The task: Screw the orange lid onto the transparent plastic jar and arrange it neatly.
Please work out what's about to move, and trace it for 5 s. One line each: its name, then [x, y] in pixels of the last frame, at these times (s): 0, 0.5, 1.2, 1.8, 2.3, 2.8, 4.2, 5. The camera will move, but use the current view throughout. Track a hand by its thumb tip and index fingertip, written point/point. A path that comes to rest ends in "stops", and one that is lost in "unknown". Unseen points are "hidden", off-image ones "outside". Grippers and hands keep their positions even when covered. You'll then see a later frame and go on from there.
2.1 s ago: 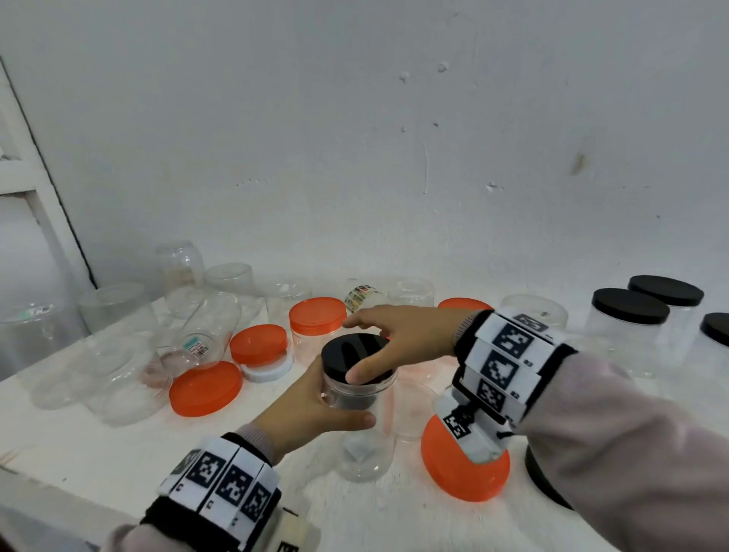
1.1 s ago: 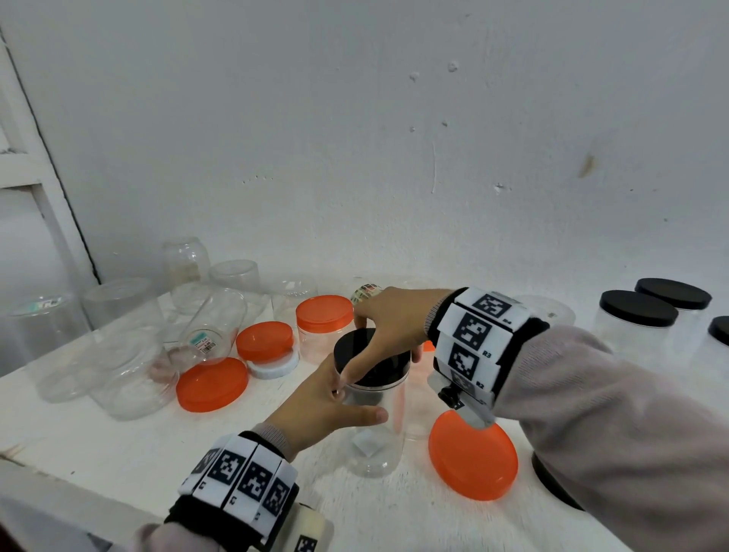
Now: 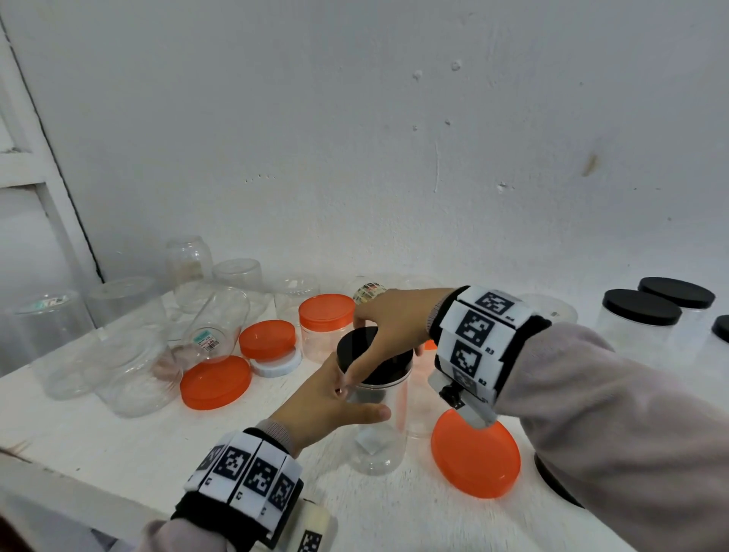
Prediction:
right hand: [341, 381]/[355, 337] [341, 381]/[355, 337] [334, 376]/[359, 336] [340, 384]/[358, 338] [340, 384]/[358, 339] [352, 387]/[344, 340] [362, 393]/[331, 335] [349, 385]/[339, 341]

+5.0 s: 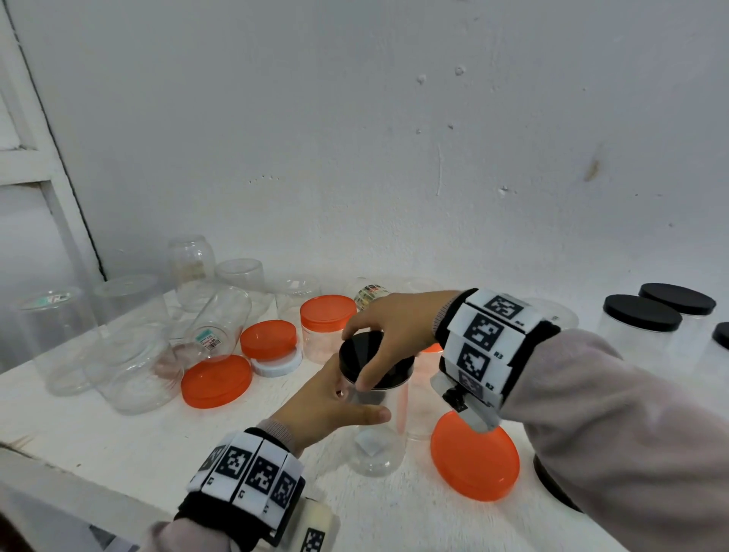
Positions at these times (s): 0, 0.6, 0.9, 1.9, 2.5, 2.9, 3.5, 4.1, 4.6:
tall clear plastic jar: [376, 430] [377, 430] [377, 430] [375, 429] [375, 429] [375, 430] [376, 429] [614, 373] [657, 405]
black screw lid: [376, 360] [376, 360] [377, 359] [376, 358] [376, 360] [376, 360] [380, 360] [653, 325] [680, 340]
left hand: [391, 416]/[376, 344] [391, 416]/[374, 342] [393, 415]/[373, 347] [390, 416]/[374, 348] [390, 415]/[373, 345] [390, 416]/[373, 345] [397, 416]/[385, 351] [432, 425]/[422, 372] [430, 443]/[429, 380]
right hand: [350, 386]/[341, 342] [338, 381]/[341, 342] [360, 389]/[331, 345] [358, 387]/[332, 341] [352, 387]/[339, 339] [358, 387]/[334, 337] [350, 376]/[362, 345] [615, 342]/[628, 299] [641, 350]/[656, 335]

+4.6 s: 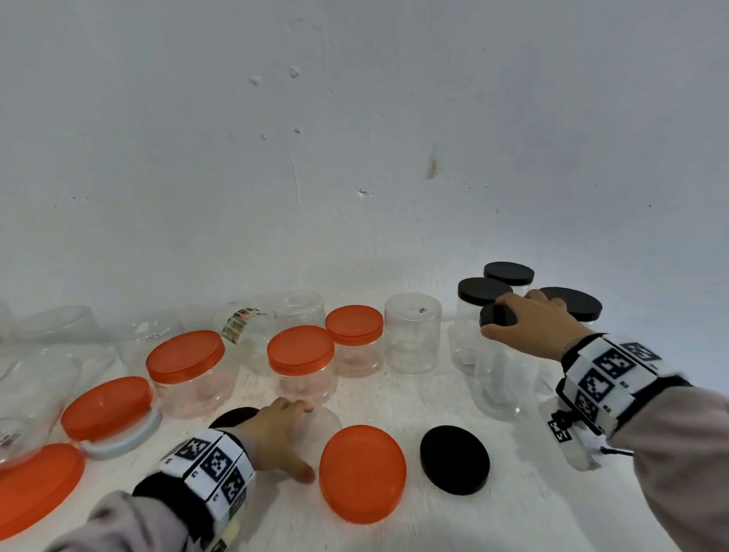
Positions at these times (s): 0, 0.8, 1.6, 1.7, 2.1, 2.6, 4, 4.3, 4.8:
clear plastic lid: [311, 432] [284, 432] [229, 375] [217, 370] [165, 387] [138, 406] [234, 428] stops
wide clear plastic jar: [412, 332] [397, 323] [348, 315] [326, 332] [234, 408] [212, 456] [219, 490] stops
left hand: [318, 477]/[314, 403] [294, 460]/[286, 384] [244, 383]/[221, 352] [224, 374]/[207, 352] [161, 371]/[164, 368] [143, 390]/[161, 386] [244, 486]/[196, 381] [252, 489]/[232, 399] [253, 485]/[229, 400]
right hand: [485, 329]/[495, 312] [381, 321]/[416, 291] [360, 331]/[379, 260] [341, 339]/[361, 274] [270, 384]/[291, 380] [232, 477]/[264, 418] [270, 476]/[271, 374] [239, 468]/[207, 386] [227, 482]/[204, 400]

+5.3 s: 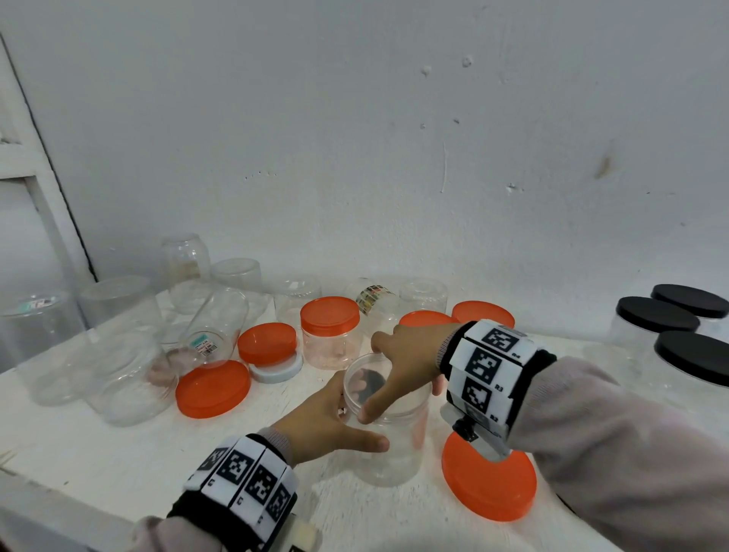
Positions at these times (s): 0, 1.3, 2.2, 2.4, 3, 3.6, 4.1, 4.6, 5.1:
clear plastic lid: [384, 385] [385, 386] [383, 387] [380, 386] [323, 377] [312, 341] [312, 332] [321, 334] [318, 335]
wide clear plastic jar: [386, 432] [388, 433] [386, 436] [385, 438] [326, 422] [309, 372] [311, 362] [319, 368] [319, 369]
short clear plastic jar: [424, 298] [424, 298] [424, 298] [424, 298] [424, 298] [423, 293] [423, 295] [427, 277] [449, 279]
left hand: [396, 444]/[375, 364] [397, 440]/[372, 364] [395, 445]/[375, 363] [395, 447]/[374, 364] [313, 428]/[313, 350] [306, 374]/[305, 300] [320, 362]/[318, 289] [336, 360]/[332, 294] [448, 401]/[450, 347]
right hand: [355, 419]/[371, 353] [367, 425]/[347, 357] [349, 415]/[353, 350] [348, 417]/[356, 349] [398, 310]/[400, 294] [405, 293]/[425, 270] [405, 307]/[428, 279] [420, 296]/[433, 253] [439, 302]/[471, 242]

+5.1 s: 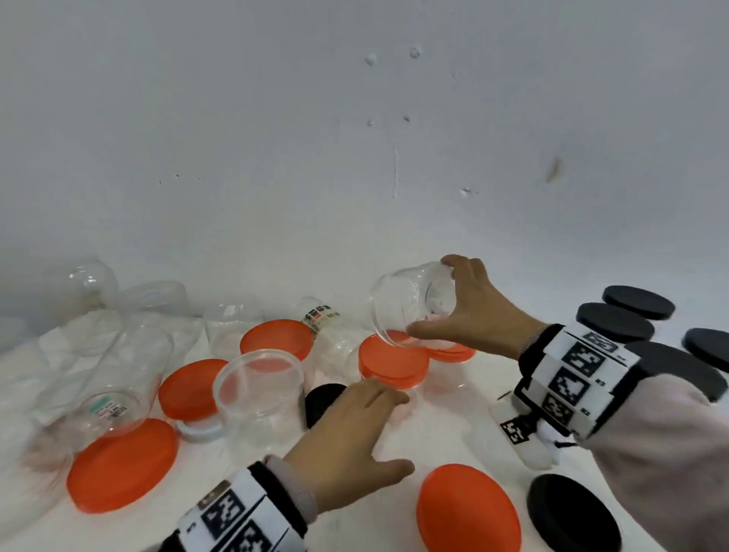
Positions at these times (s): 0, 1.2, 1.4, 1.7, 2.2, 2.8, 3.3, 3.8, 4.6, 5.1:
orange screw lid: [468, 511] [393, 417] [421, 428] [448, 451] [451, 465] [437, 473] [437, 473] [439, 473] stops
short clear plastic jar: [412, 304] [446, 443] [437, 467] [434, 495] [434, 507] [426, 516] stops
left hand: [423, 458]/[420, 385] [424, 413]/[369, 356] [454, 436]/[386, 365] [483, 477]/[415, 380] [485, 512]/[426, 391] [432, 546]/[398, 425] [429, 537]/[401, 431] [429, 535]/[402, 433] [427, 536]/[398, 430] [428, 535]/[397, 428]
right hand: [405, 335]/[433, 259] [459, 496]/[469, 405] [450, 528]/[454, 424] [453, 551]/[446, 437] [444, 544]/[440, 436] [444, 521]/[395, 403] [407, 521]/[407, 412] [399, 513]/[401, 411] [429, 523]/[381, 427] [421, 521]/[379, 427]

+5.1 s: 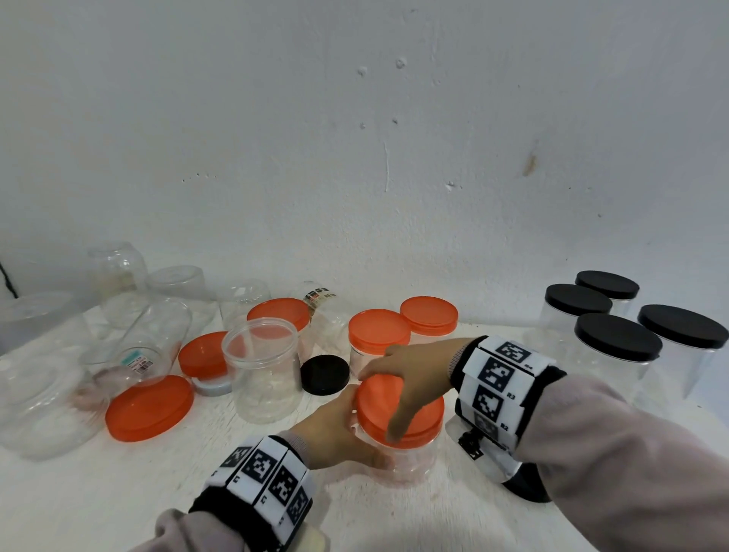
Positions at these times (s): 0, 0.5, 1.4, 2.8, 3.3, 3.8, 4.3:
orange screw lid: [400, 409] [400, 409] [400, 410] [397, 403] [386, 367] [396, 349] [397, 347]
short clear plastic jar: [400, 455] [400, 455] [399, 457] [397, 447] [381, 403] [388, 382] [389, 381]
left hand: [393, 463]/[376, 384] [394, 465]/[378, 388] [394, 464]/[377, 385] [380, 452]/[367, 389] [162, 372]/[169, 344] [139, 343]/[131, 315] [179, 345]/[134, 328]
right hand: [382, 441]/[357, 377] [379, 442]/[360, 376] [397, 444]/[356, 376] [365, 428]/[367, 361] [350, 383]/[369, 330] [358, 357]/[387, 323] [429, 408]/[472, 364]

